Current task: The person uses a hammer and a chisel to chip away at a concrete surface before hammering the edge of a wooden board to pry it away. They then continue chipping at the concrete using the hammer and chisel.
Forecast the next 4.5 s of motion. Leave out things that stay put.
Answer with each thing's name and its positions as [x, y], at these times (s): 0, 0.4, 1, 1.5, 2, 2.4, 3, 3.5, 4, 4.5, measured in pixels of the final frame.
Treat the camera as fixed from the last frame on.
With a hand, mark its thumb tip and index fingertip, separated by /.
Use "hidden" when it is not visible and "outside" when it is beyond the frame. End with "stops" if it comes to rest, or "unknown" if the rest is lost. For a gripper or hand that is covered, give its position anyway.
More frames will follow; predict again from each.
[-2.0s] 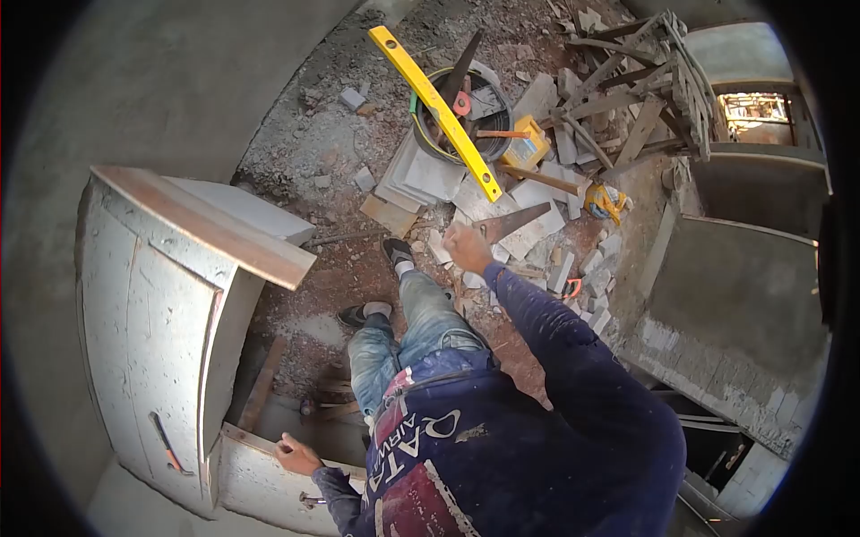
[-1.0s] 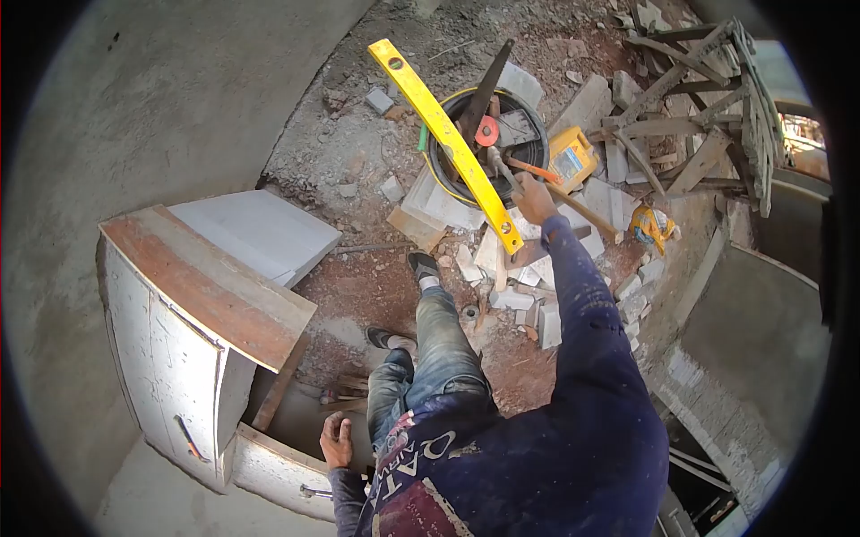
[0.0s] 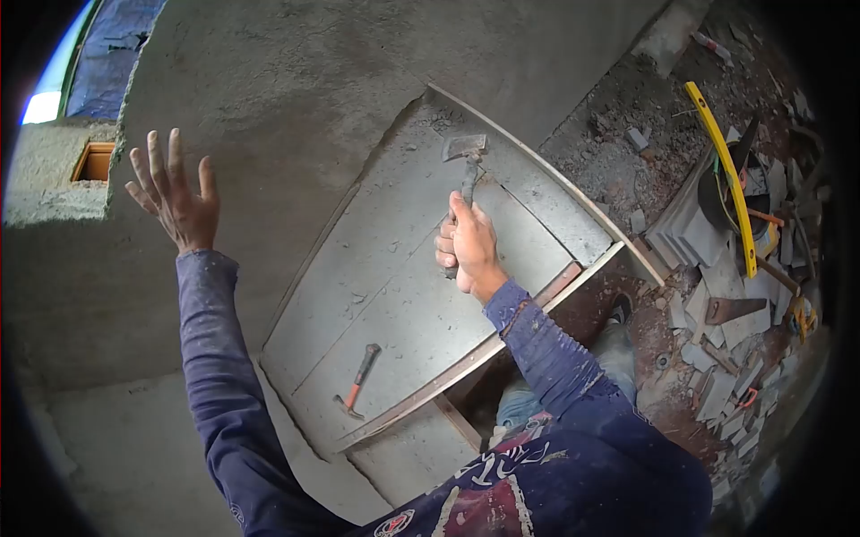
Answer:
small hatchet with a gray wrapped handle: [469, 181] [391, 153] [426, 152] [449, 187] [385, 169] [392, 175] [386, 174] [430, 167] [412, 184] [398, 189]
left hand: [205, 160]/[182, 132] [210, 138]/[182, 107] unknown
right hand: [458, 192]/[463, 212] [380, 161]/[383, 172] [398, 157]/[398, 168] [400, 169]/[397, 177] [366, 187]/[368, 188] [371, 189]/[377, 193] [396, 184]/[398, 192] [399, 184]/[396, 191] [401, 188]/[399, 191] [377, 205]/[382, 209]

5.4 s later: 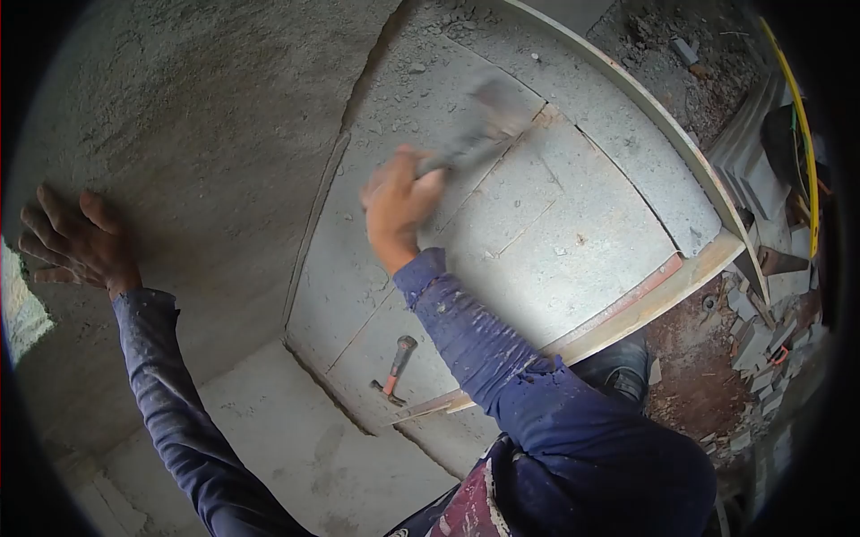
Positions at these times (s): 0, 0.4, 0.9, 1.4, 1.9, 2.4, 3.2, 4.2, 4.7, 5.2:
small hatchet with a gray wrapped handle: [465, 145] [372, 155] [432, 90] [496, 72] [418, 69] [503, 63] [411, 63] [418, 69] [481, 41] [412, 88]
right hand: [389, 157]/[390, 151] [389, 163]/[394, 162] [396, 130]/[409, 131] [419, 86]/[429, 90] [394, 96]/[407, 102] [416, 78]/[432, 79] [385, 83]/[406, 86] [406, 88]/[416, 100] [410, 72]/[426, 76] [404, 94]/[418, 111]

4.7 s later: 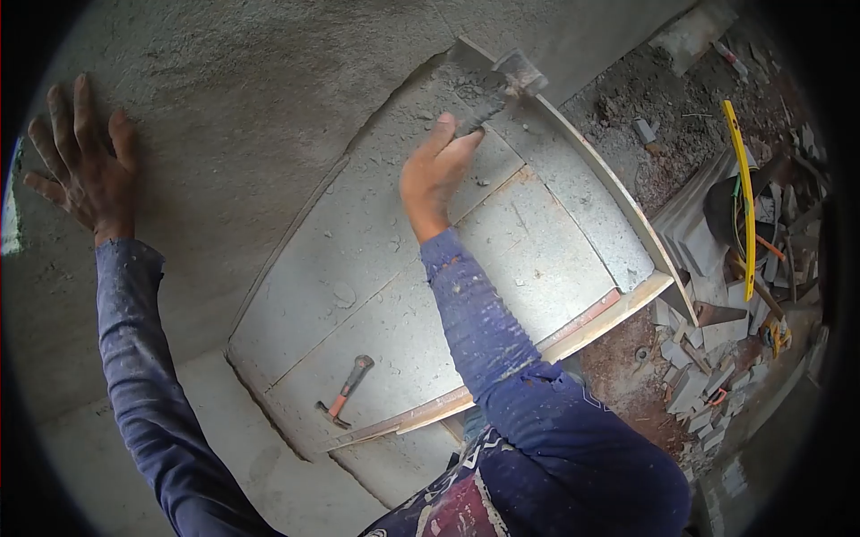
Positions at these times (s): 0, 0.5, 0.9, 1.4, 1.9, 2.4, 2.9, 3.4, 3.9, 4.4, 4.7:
small hatchet with a gray wrapped handle: [492, 107] [425, 131] [443, 112] [479, 109] [398, 163] [482, 124] [377, 185] [404, 149] [463, 161] [384, 174] [382, 154]
right hand: [435, 118]/[439, 124] [421, 134]/[422, 151] [432, 138]/[429, 155] [440, 135]/[439, 148] [402, 179]/[406, 191] [425, 150]/[422, 154] [367, 200]/[378, 213] [390, 168]/[387, 174] [396, 167]/[391, 172] [383, 181]/[376, 195] [386, 175]/[384, 187]

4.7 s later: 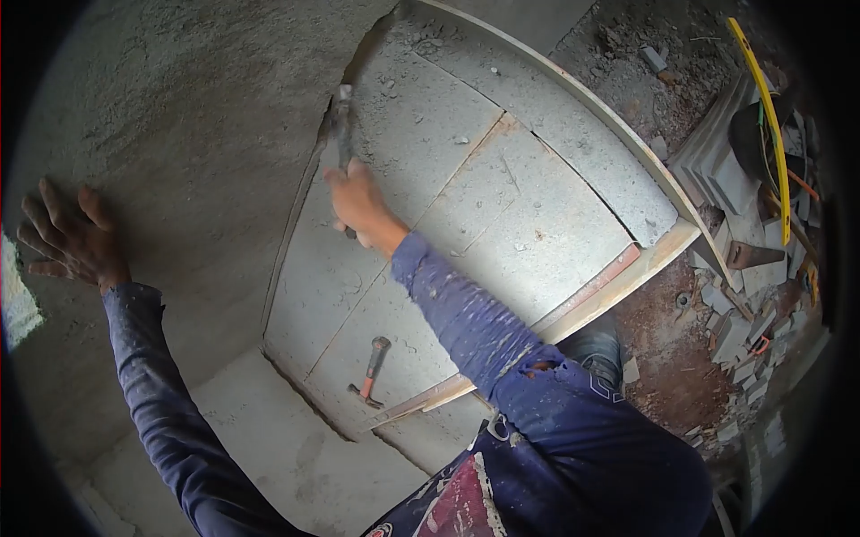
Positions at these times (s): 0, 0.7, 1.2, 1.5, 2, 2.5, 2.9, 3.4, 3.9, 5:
small hatchet with a gray wrapped handle: [344, 137] [366, 114] [432, 87] [429, 80] [402, 61] [391, 67] [380, 84] [533, 221] [754, 156] [429, 107]
left hand: [91, 176]/[49, 168] [89, 176]/[48, 168] [92, 178]/[47, 166] [89, 177]/[46, 165] [84, 179]/[44, 172] [83, 180]/[43, 175] [80, 185]/[40, 184] [115, 190]/[83, 182] [409, 71]/[381, 43] [443, 369]/[427, 368]
right hand: [352, 157]/[355, 170] [345, 146]/[345, 157] [375, 103]/[374, 101] [367, 94]/[379, 94] [368, 89]/[385, 88] [367, 89]/[380, 92] [351, 114]/[359, 120] [518, 286]/[542, 277] [736, 237]/[748, 234] [495, 125]/[500, 91]

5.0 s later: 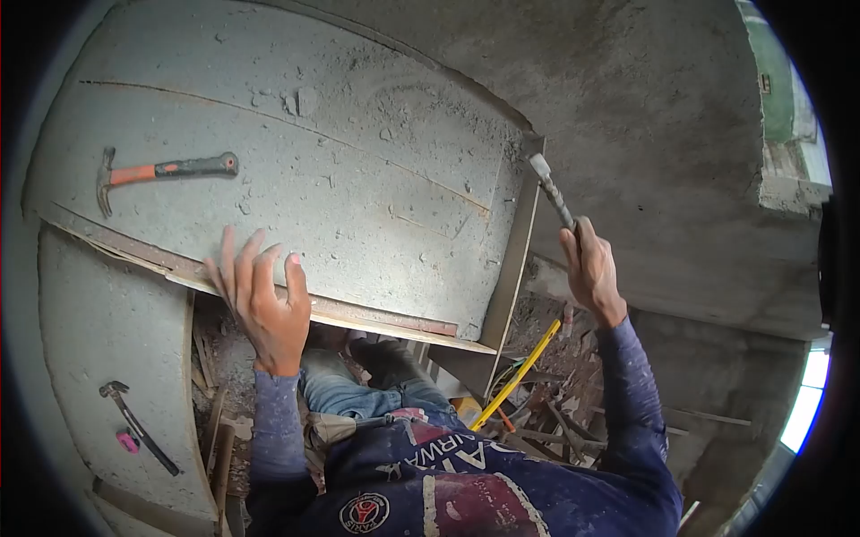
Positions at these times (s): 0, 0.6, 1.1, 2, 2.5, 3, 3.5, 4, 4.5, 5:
small hatchet with a gray wrapped handle: [556, 199] [501, 124] [444, 132] [458, 110] [470, 103] [406, 115] [387, 143] [476, 108] [450, 109] [405, 109]
left hand: [289, 262]/[276, 244] [289, 305]/[266, 270] [290, 305]/[266, 273] [290, 307]/[268, 278] [289, 301]/[271, 274] [293, 307]/[276, 281] stops
right hand: [563, 233]/[573, 232] [514, 153]/[527, 147] [467, 156]/[485, 148] [465, 146]/[484, 149] [468, 126]/[489, 134] [422, 133]/[448, 140] [398, 141]/[425, 134] [468, 132]/[487, 147] [460, 137]/[481, 152] [424, 126]/[451, 140]

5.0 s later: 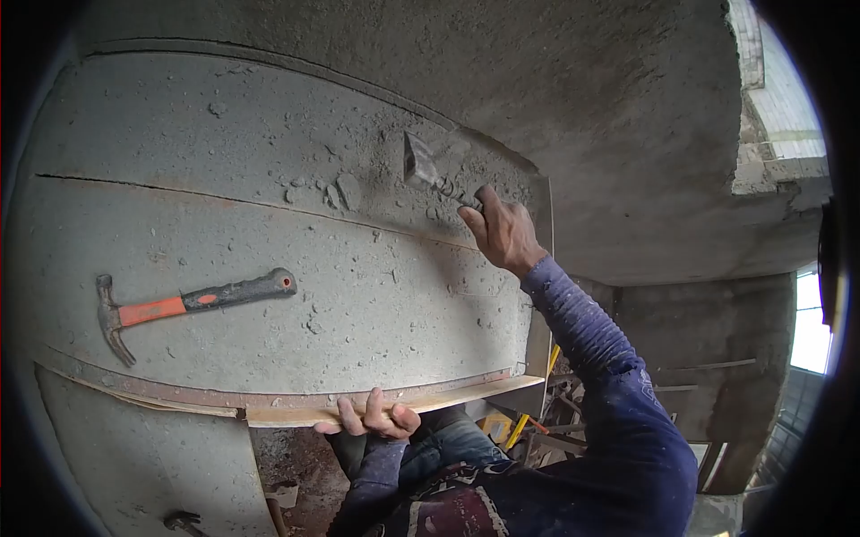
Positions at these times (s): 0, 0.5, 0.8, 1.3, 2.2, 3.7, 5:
small hatchet with a gray wrapped handle: [446, 185] [455, 186] [475, 183] [474, 142] [468, 152] [368, 197] [561, 389]
left hand: [396, 406]/[370, 389] [394, 408]/[372, 391] [395, 407]/[370, 389] [391, 411]/[362, 391] [389, 411]/[364, 389] [402, 404]/[369, 391] [217, 332]/[207, 292]
right hand: [475, 206]/[493, 211] [468, 210]/[485, 203] [491, 209]/[511, 215] [485, 158]/[501, 149] [489, 180]/[507, 174] [407, 225]/[428, 214] [555, 413]/[543, 412]

